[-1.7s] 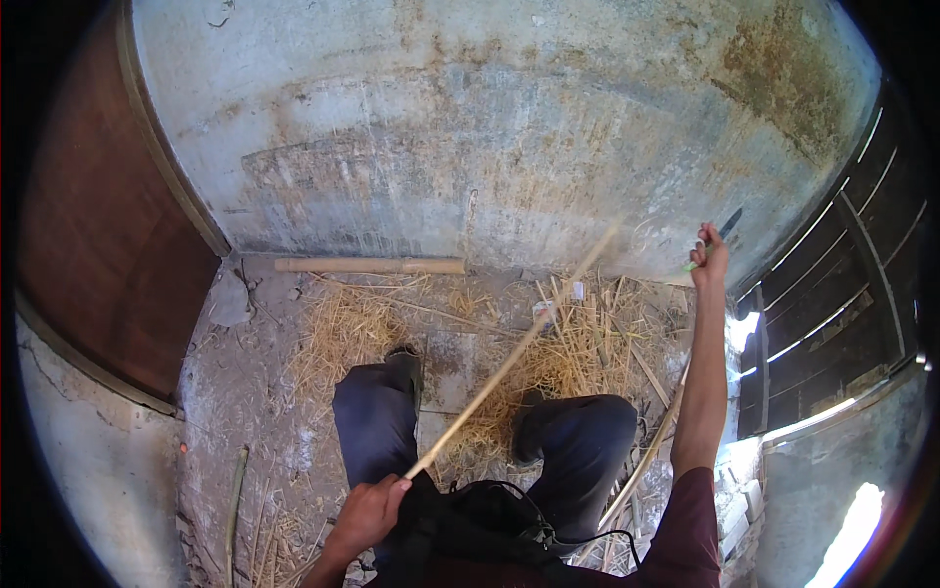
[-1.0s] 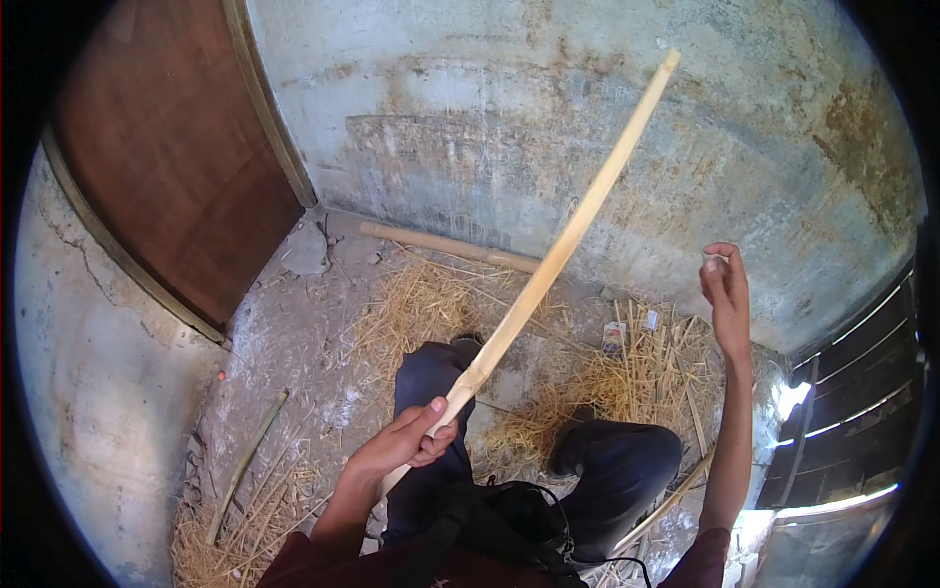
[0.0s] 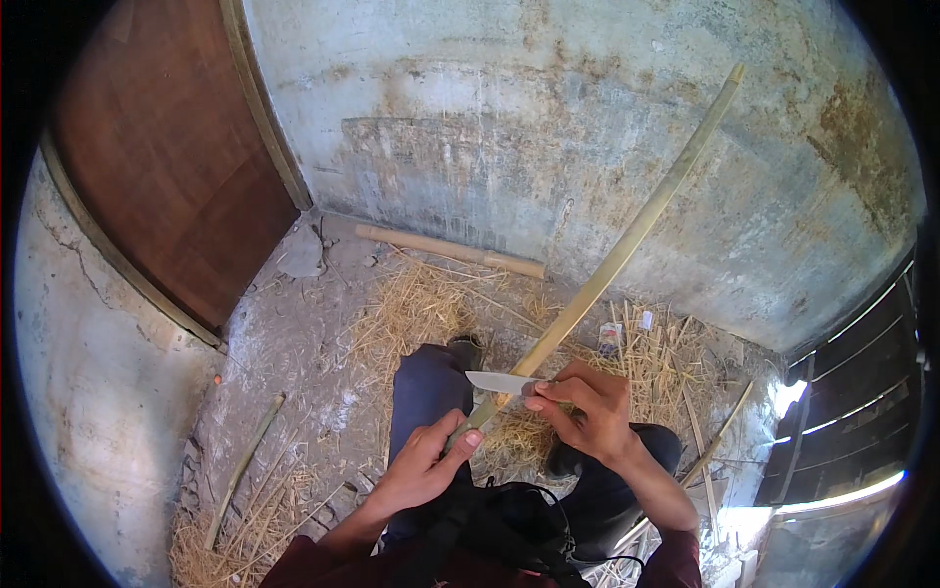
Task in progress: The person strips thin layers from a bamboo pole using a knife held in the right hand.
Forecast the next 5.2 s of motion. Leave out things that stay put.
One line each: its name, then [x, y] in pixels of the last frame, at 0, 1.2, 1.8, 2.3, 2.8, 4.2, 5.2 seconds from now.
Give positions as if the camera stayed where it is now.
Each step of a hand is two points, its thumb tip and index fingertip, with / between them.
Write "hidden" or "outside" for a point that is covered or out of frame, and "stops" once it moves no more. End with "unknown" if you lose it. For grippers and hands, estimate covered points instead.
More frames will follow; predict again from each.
green-handled knife: [521, 387] [529, 392] [528, 390] [595, 356] [572, 355] [546, 383] [562, 369]
wide greenish bamboo strip: [507, 392] [514, 390] [513, 394] [508, 395] [508, 395] [520, 379] [544, 378]
left hand: [477, 434]/[463, 443] [492, 436]/[473, 436] [490, 436]/[471, 440] [483, 444]/[465, 445] [474, 424]/[467, 447] [495, 424]/[476, 428] [520, 416]/[511, 420]
right hand: [527, 405]/[540, 390] [529, 407]/[549, 402] [529, 402]/[551, 401] [588, 347]/[603, 356] [573, 375]/[591, 355] [553, 395]/[559, 365] [575, 368]/[576, 356]

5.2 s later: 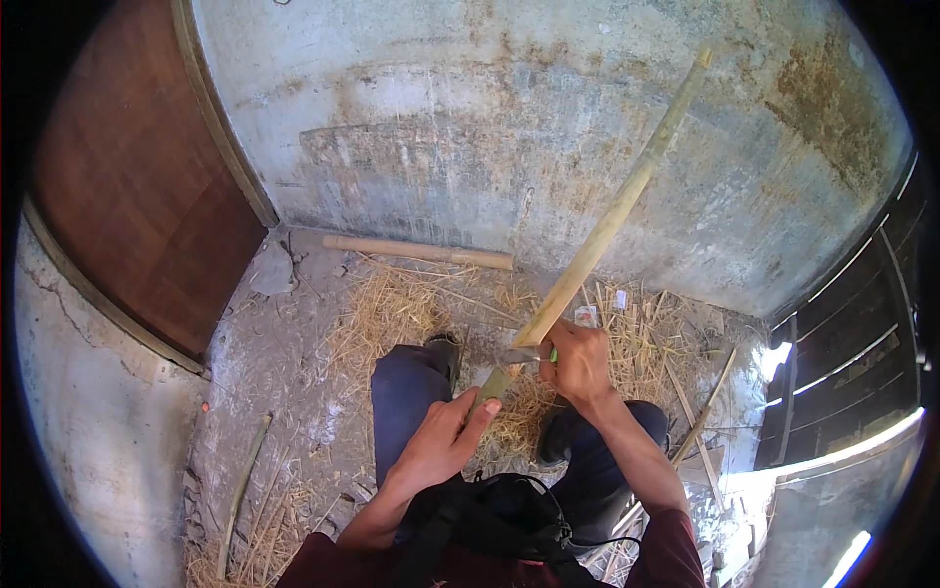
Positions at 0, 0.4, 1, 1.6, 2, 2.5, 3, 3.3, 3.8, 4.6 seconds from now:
green-handled knife: [532, 354] [613, 265] [626, 267] [641, 251] [677, 223] [688, 205] [704, 245] [697, 292] [704, 314] [654, 350]
wide greenish bamboo strip: [514, 365] [500, 394] [488, 408] [471, 426] [463, 438] [448, 438] [438, 419] [419, 403] [420, 389] [480, 353]
left hand: [494, 404]/[487, 410] [478, 433]/[467, 451] [464, 448]/[447, 469] [446, 463]/[426, 488] [436, 472]/[416, 494] [416, 473]/[399, 494] [408, 452]/[391, 471] [400, 438]/[384, 457] [408, 426]/[387, 432] [464, 361]/[446, 349]
right hand: [545, 352]/[544, 340] [610, 273]/[604, 259] [624, 267]/[620, 271] [640, 240]/[637, 246] [665, 224]/[664, 226] [684, 209]/[682, 211] [681, 254]/[673, 258] [687, 291]/[687, 292] [698, 321]/[698, 331] [664, 352]/[659, 317]

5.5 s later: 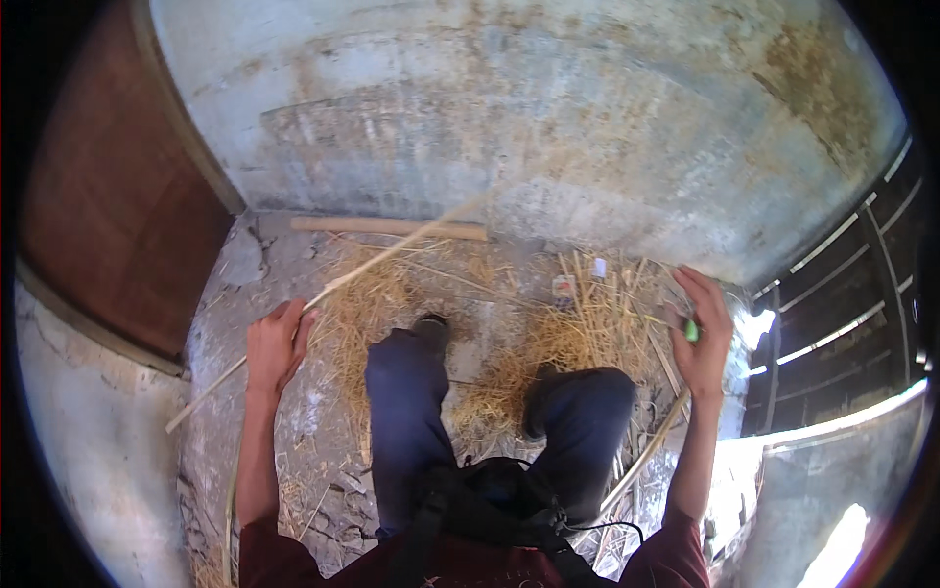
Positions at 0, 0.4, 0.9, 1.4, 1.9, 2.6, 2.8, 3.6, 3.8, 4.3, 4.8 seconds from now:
green-handled knife: [681, 323] [685, 371] [726, 473] [737, 475] [663, 368] [761, 394] [743, 396] [572, 338] [605, 329] hidden hidden
wide greenish bamboo strip: [335, 285] [568, 313] [703, 434] [708, 461] [654, 372] [749, 400] [748, 412] [641, 343] [655, 344] [717, 378] [653, 314]
clump of bamboo shavings: [529, 357] [529, 357] [529, 357] [529, 357] [457, 369] [461, 357] [461, 357] [428, 345] [414, 325] [447, 331] [432, 349]
left hand: [313, 312]/[301, 313] [534, 313]/[527, 294] [453, 316]/[453, 278] [401, 312]/[391, 294] [381, 309]/[366, 286] [375, 306]/[360, 291] [373, 306]/[360, 294] [368, 302]/[354, 290] [369, 300]/[356, 291] [376, 310]/[361, 310] [380, 303]/[365, 308]
right hand: [677, 314]/[677, 274] [686, 382]/[688, 359] [719, 469]/[726, 461] [731, 475]/[735, 468] [661, 380]/[667, 368] [764, 404]/[766, 397] [747, 405]/[749, 396] [584, 345]/[589, 338] [616, 340]/[618, 333] [666, 366]/[664, 366] [590, 339]/[589, 332]

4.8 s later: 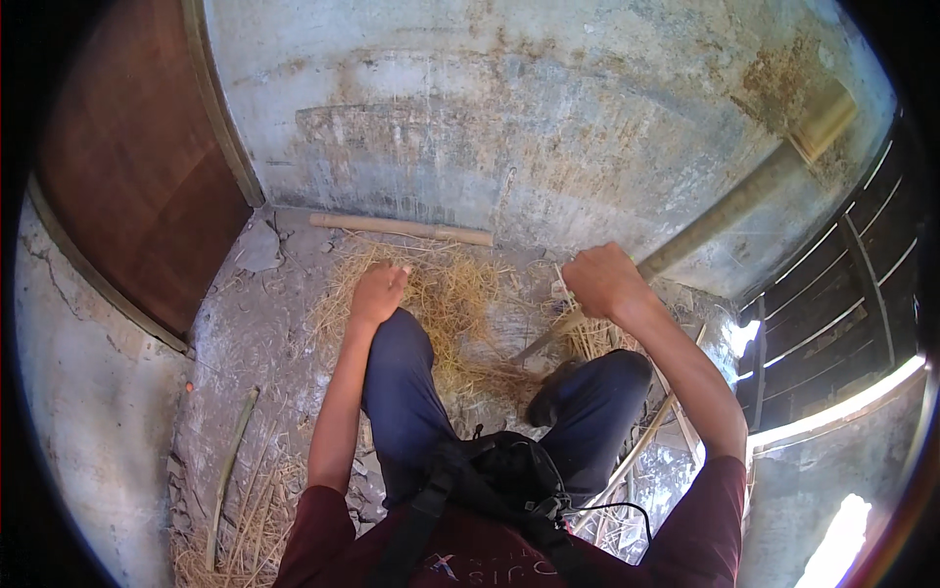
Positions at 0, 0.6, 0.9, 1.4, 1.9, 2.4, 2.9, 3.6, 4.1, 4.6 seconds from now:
green-handled knife: hidden [502, 251] [536, 271] [586, 268] [572, 268] [559, 263] [591, 276] [566, 285] [697, 389] [638, 451]
wide greenish bamboo strip: [639, 273] [565, 246] [592, 270] [587, 283] [624, 278] [600, 308] [635, 305] [619, 310] [682, 371] [646, 411]
clump of bamboo shavings: [455, 309] [428, 300] [421, 299] [393, 280] [403, 275] [411, 285] stops
left hand: [411, 270]/[395, 278] [395, 261]/[375, 255] [390, 286]/[372, 298] [369, 310]/[345, 319] [391, 302]/[375, 320] [426, 296]/[421, 310] [444, 291]/[443, 306] [443, 289]/[443, 305] [444, 292]/[433, 303] [444, 291]/[430, 304]
right hand: [590, 294]/[588, 289] [508, 260]/[507, 254] [546, 278]/[542, 273] [551, 273]/[547, 273] [584, 269]/[582, 267] [566, 268]/[566, 270] [602, 282]/[602, 279] [575, 293]/[573, 284] [685, 380]/[688, 381] [635, 443]/[642, 445]

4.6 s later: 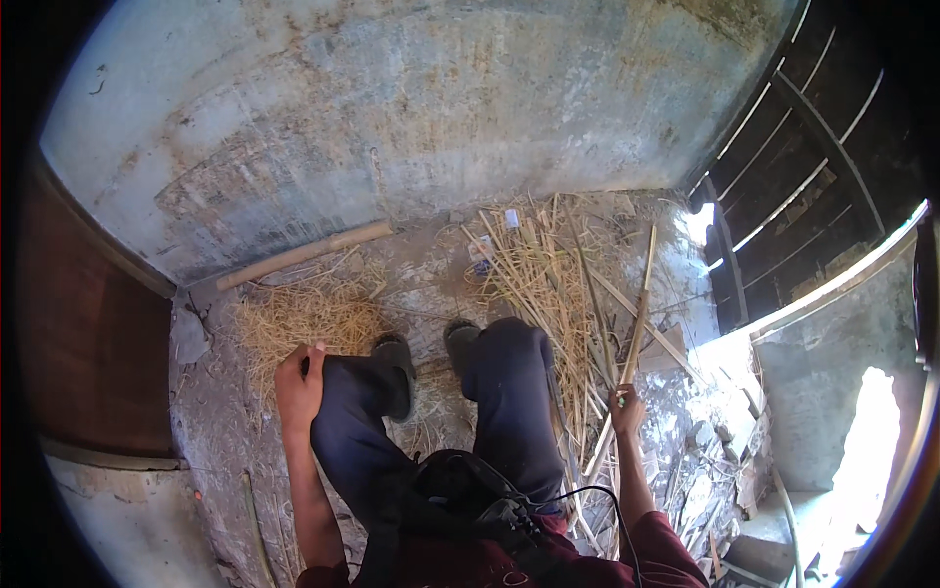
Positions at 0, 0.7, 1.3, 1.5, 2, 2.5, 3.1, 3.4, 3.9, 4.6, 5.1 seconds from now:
green-handled knife: [618, 398] [595, 428] hidden hidden hidden hidden hidden [575, 416] [637, 396] [709, 335] [553, 269]
wide greenish bamboo strip: [608, 360] [582, 359] [575, 348] stops
narrow brownish bamboo strip: hidden hidden hidden hidden hidden hidden hidden [573, 391] [615, 374] [635, 304] [469, 269]
left hand: [317, 345]/[316, 360] [309, 347]/[308, 363] [307, 346]/[309, 362] [307, 346]/[309, 361] [305, 349]/[307, 364] [306, 345]/[309, 361] [306, 345]/[308, 360] [306, 346]/[308, 360] [307, 347]/[309, 361] [375, 322]/[358, 303] [424, 276]/[405, 231]
right hand: [612, 391]/[620, 389] [587, 426]/[597, 422] [557, 422]/[563, 407] [550, 421]/[562, 408] [569, 413]/[574, 407] [551, 426]/[559, 412] [564, 418]/[571, 411] [569, 417]/[575, 414] [639, 406]/[644, 403] [714, 351]/[712, 342] [564, 274]/[550, 258]

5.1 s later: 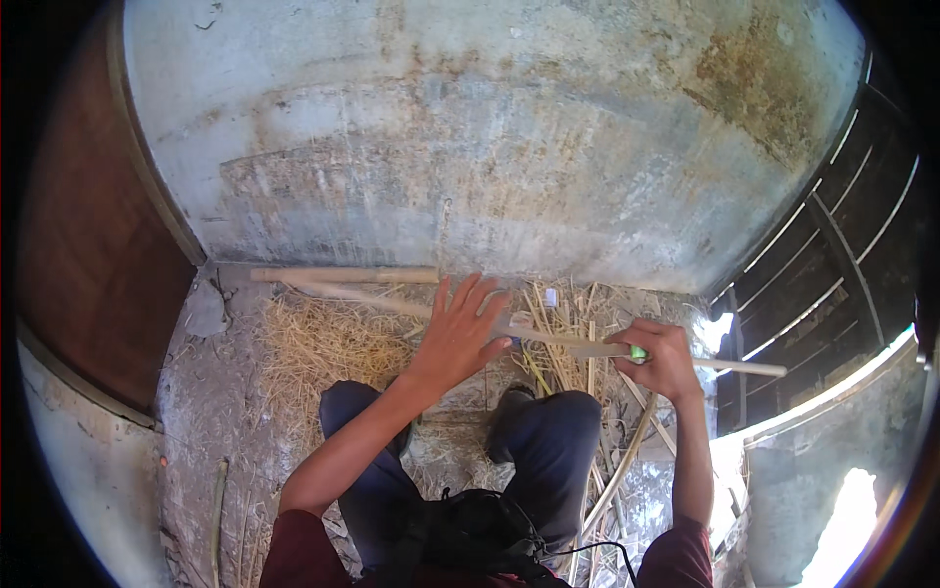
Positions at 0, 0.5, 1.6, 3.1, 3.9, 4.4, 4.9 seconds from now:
green-handled knife: [614, 351] [549, 282] [495, 295] [502, 294] [501, 286] [558, 260] [536, 278]
narrow brownish bamboo strip: [543, 337] [453, 310] [483, 293] [486, 293] [486, 290] [476, 295] [461, 328]
left hand: [503, 333]/[500, 290] [468, 315]/[450, 315] [474, 305]/[453, 310] [484, 304]/[460, 314] [486, 301]/[462, 313] [467, 310]/[443, 324] [455, 357]/[431, 364]
right hand: [621, 357]/[615, 342] [543, 291]/[557, 266] [499, 306]/[510, 297] [501, 302]/[512, 303] [503, 296]/[515, 299] [557, 269]/[567, 279] [535, 287]/[549, 287]

